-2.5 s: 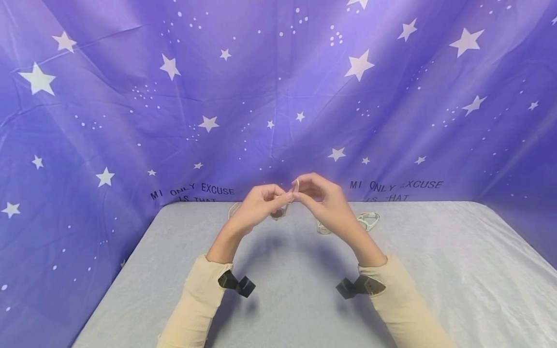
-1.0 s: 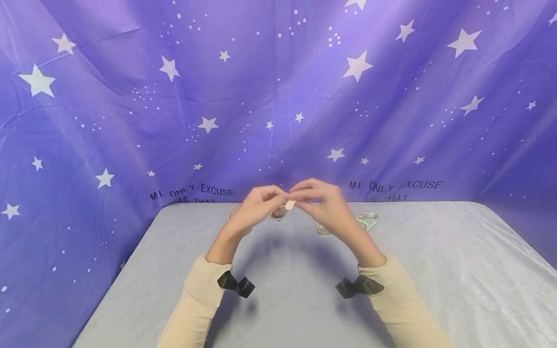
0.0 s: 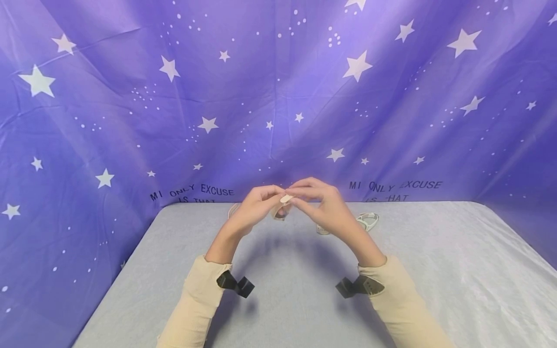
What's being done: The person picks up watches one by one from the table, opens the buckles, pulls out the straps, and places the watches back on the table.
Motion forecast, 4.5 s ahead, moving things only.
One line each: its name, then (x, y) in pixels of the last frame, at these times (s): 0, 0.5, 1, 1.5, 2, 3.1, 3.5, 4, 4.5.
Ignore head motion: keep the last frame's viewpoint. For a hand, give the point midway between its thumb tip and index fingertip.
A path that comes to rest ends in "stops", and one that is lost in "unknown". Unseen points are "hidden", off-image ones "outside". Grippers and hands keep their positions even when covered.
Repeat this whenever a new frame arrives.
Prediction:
right hand: (292, 198) (298, 192) (304, 188) (309, 184) (307, 181) (297, 193) (294, 199) (291, 200) (295, 195)

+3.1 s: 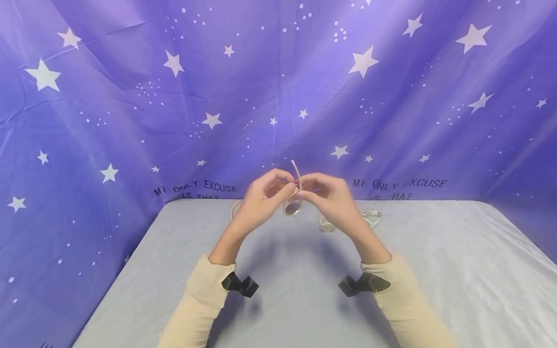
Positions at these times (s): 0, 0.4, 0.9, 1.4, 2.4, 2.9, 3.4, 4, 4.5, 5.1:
left hand: (299, 187) (299, 194) (293, 196) (291, 192) (301, 193) (299, 192) (295, 192) (289, 190) (287, 188) (282, 186)

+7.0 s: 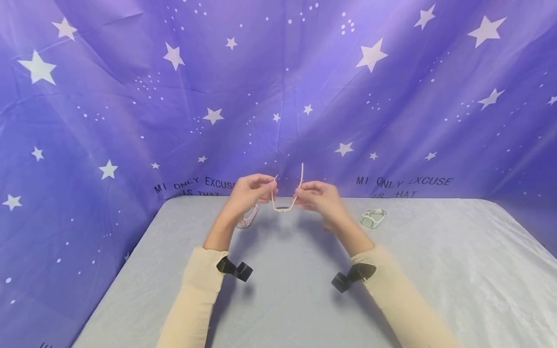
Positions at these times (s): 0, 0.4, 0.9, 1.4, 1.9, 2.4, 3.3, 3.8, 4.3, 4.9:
cream white wristwatch: (285, 206) (283, 214) (280, 220) (280, 220) (280, 220) (280, 219) (285, 219) (290, 209) stops
left hand: (279, 183) (277, 194) (274, 203) (274, 208) (274, 209) (274, 211) (277, 197) (299, 189) (318, 205) (328, 216)
right hand: (300, 191) (296, 202) (294, 210) (293, 212) (292, 212) (292, 212) (292, 207) (325, 186) (342, 200) (343, 213)

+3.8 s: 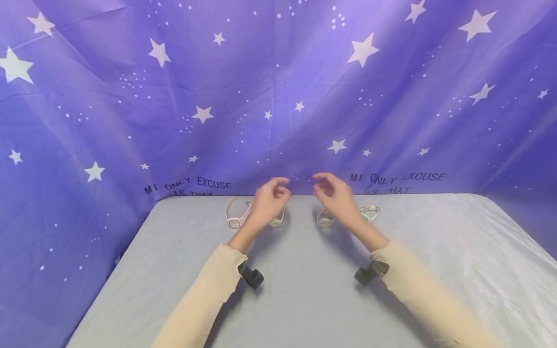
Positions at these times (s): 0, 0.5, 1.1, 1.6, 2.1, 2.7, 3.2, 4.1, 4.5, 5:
beige wristwatch: (325, 219) (325, 219) (325, 219) (325, 219) (326, 216) (325, 216) (325, 215) (315, 186) stops
left hand: (292, 188) (312, 203) (322, 214) (325, 215) (325, 218) (325, 216) (322, 218) (309, 189) (306, 185) (306, 185)
right hand: (318, 184) (335, 198) (337, 211) (337, 214) (337, 215) (335, 216) (334, 215) (325, 185) (323, 182) (323, 180)

